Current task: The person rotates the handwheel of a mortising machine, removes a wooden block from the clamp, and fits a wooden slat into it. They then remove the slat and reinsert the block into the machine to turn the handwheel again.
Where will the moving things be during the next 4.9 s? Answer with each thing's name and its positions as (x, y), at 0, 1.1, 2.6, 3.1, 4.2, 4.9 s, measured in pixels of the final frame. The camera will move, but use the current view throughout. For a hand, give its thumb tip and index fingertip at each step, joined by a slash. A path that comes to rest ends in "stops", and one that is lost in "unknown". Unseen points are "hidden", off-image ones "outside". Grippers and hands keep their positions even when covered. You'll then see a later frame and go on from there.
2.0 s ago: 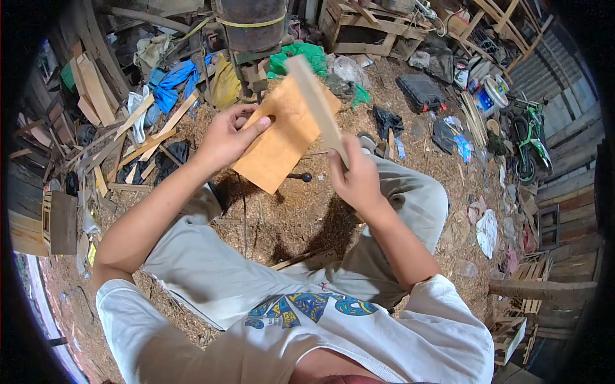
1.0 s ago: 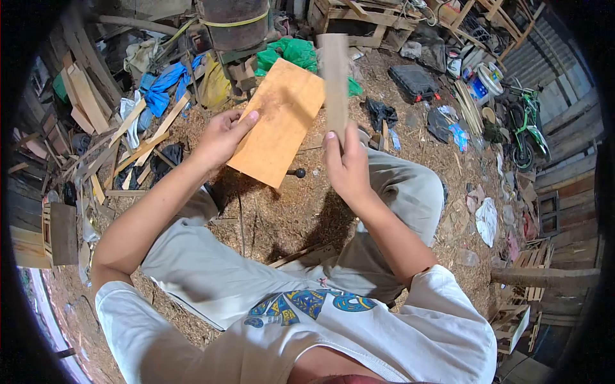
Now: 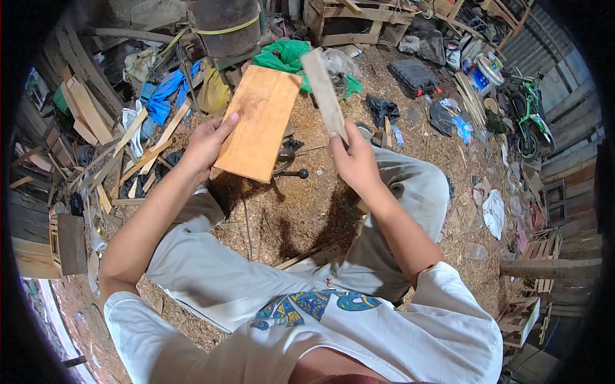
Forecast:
mortised wooden block: (259, 123) (292, 143) (287, 142) (283, 142) (282, 142) (281, 132)
pale wooden slat: (326, 98) (328, 194) stops
left hand: (236, 112)/(242, 122) (271, 138)/(276, 142) (259, 158)/(268, 130) (259, 161)/(266, 127) (257, 160)/(262, 120) (247, 136)/(240, 106)
right hand: (331, 138)/(340, 134) (303, 154)/(309, 134) (321, 153)/(308, 127) (316, 154)/(305, 129) (318, 156)/(312, 135) (311, 158)/(312, 116)

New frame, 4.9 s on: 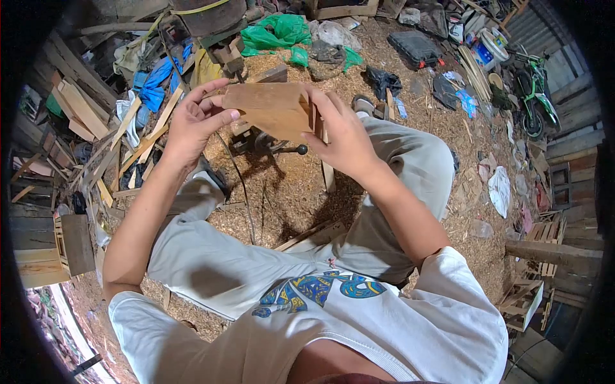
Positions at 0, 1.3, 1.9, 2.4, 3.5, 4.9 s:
mortised wooden block: (272, 108) (277, 129) (286, 132) (293, 119) (280, 130) (291, 60)
left hand: (236, 115)/(228, 83) (266, 156)/(259, 120) (257, 150)/(263, 118) (243, 140)/(244, 109) (252, 142)/(247, 97) (238, 137)/(236, 126)
right hand: (307, 134)/(305, 88) (295, 144)/(300, 110) (291, 149)/(292, 119) (318, 137)/(331, 113) (304, 145)/(289, 97) (293, 56)/(283, 40)

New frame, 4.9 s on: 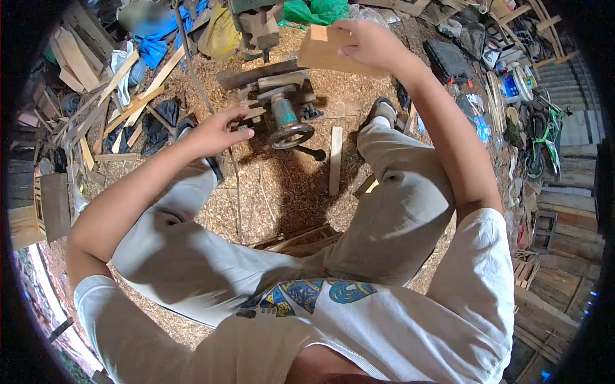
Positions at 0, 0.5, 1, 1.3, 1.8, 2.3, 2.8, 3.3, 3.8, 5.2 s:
mortised wooden block: (338, 53) (367, 72) (377, 90) (383, 92) (382, 86) (351, 62) (338, 53) (325, 51) (321, 51) (329, 54)
crank lever with black ball knob: (310, 152) (310, 152) (319, 154) (328, 144) (320, 158) (312, 153) stops
left hand: (251, 133)/(248, 114) (322, 165)/(323, 145) (335, 161)/(334, 150) (345, 158)/(343, 138) (341, 175)/(335, 159) (313, 159)/(312, 147) (279, 96)/(271, 78) (283, 98)/(273, 76) (272, 94)/(273, 77) (259, 79)/(248, 73)
right hand: (342, 50)/(334, 25) (375, 71)/(369, 44) (388, 92)/(382, 64) (395, 95)/(390, 68) (391, 89)/(388, 64) (352, 61)/(345, 37) (338, 52)/(327, 31) (325, 49)/(311, 30) (322, 49)/(309, 30) (333, 52)/(322, 31)

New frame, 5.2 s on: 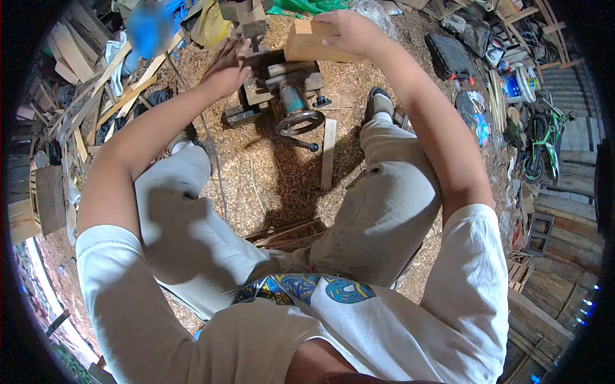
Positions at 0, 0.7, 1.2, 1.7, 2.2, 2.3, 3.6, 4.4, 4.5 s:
mortised wooden block: (323, 43) (315, 43) (313, 39) (309, 40) (308, 41) (307, 41) (302, 45) stops
left hand: (250, 69)/(240, 62) (260, 96)/(257, 88) (262, 96)/(259, 71) (268, 100)/(267, 69) (264, 102)/(268, 69) stops
right hand: (327, 41)/(316, 19) (314, 36)/(300, 18) (316, 35)/(302, 15) (309, 35)/(296, 18) (309, 36)/(297, 19) (308, 37)/(296, 19) (309, 47)/(296, 28) (312, 51)/(302, 24) (311, 54)/(297, 22)

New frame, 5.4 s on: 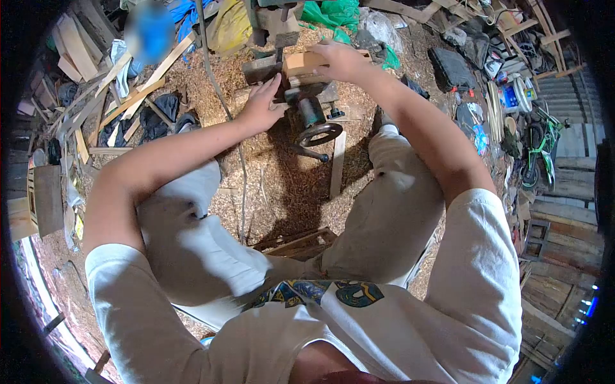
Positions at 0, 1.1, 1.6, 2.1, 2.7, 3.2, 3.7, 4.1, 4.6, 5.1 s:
mortised wooden block: (319, 65) (310, 63) (309, 63) (314, 63) (311, 63) stops
right hand: (317, 70)/(312, 48) (301, 71)/(304, 59) (300, 71)/(298, 55) (305, 71)/(301, 52) (300, 72)/(299, 58) (298, 72)/(298, 58) (296, 71)/(297, 57) (299, 73)/(296, 52) stops

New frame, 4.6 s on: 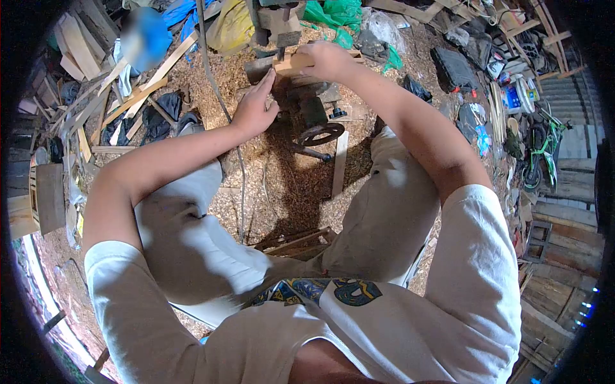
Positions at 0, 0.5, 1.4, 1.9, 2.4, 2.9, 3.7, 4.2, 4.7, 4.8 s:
left hand: (273, 104)/(271, 69) (275, 105)/(271, 70) (273, 107)/(267, 71) (276, 103)/(273, 80) (283, 111)/(280, 93) (290, 117)/(284, 93) (288, 116)/(279, 87) (285, 115)/(279, 87) (276, 108)/(274, 82) (276, 105)/(271, 79)
right hand: (303, 71)/(300, 53) (303, 72)/(298, 55) (312, 73)/(311, 45) (327, 110)/(335, 92) (335, 95)/(334, 86) (333, 100)/(329, 80) (329, 92)/(322, 74) (332, 90)/(330, 76) (319, 123)/(337, 111) (311, 125)/(339, 111)

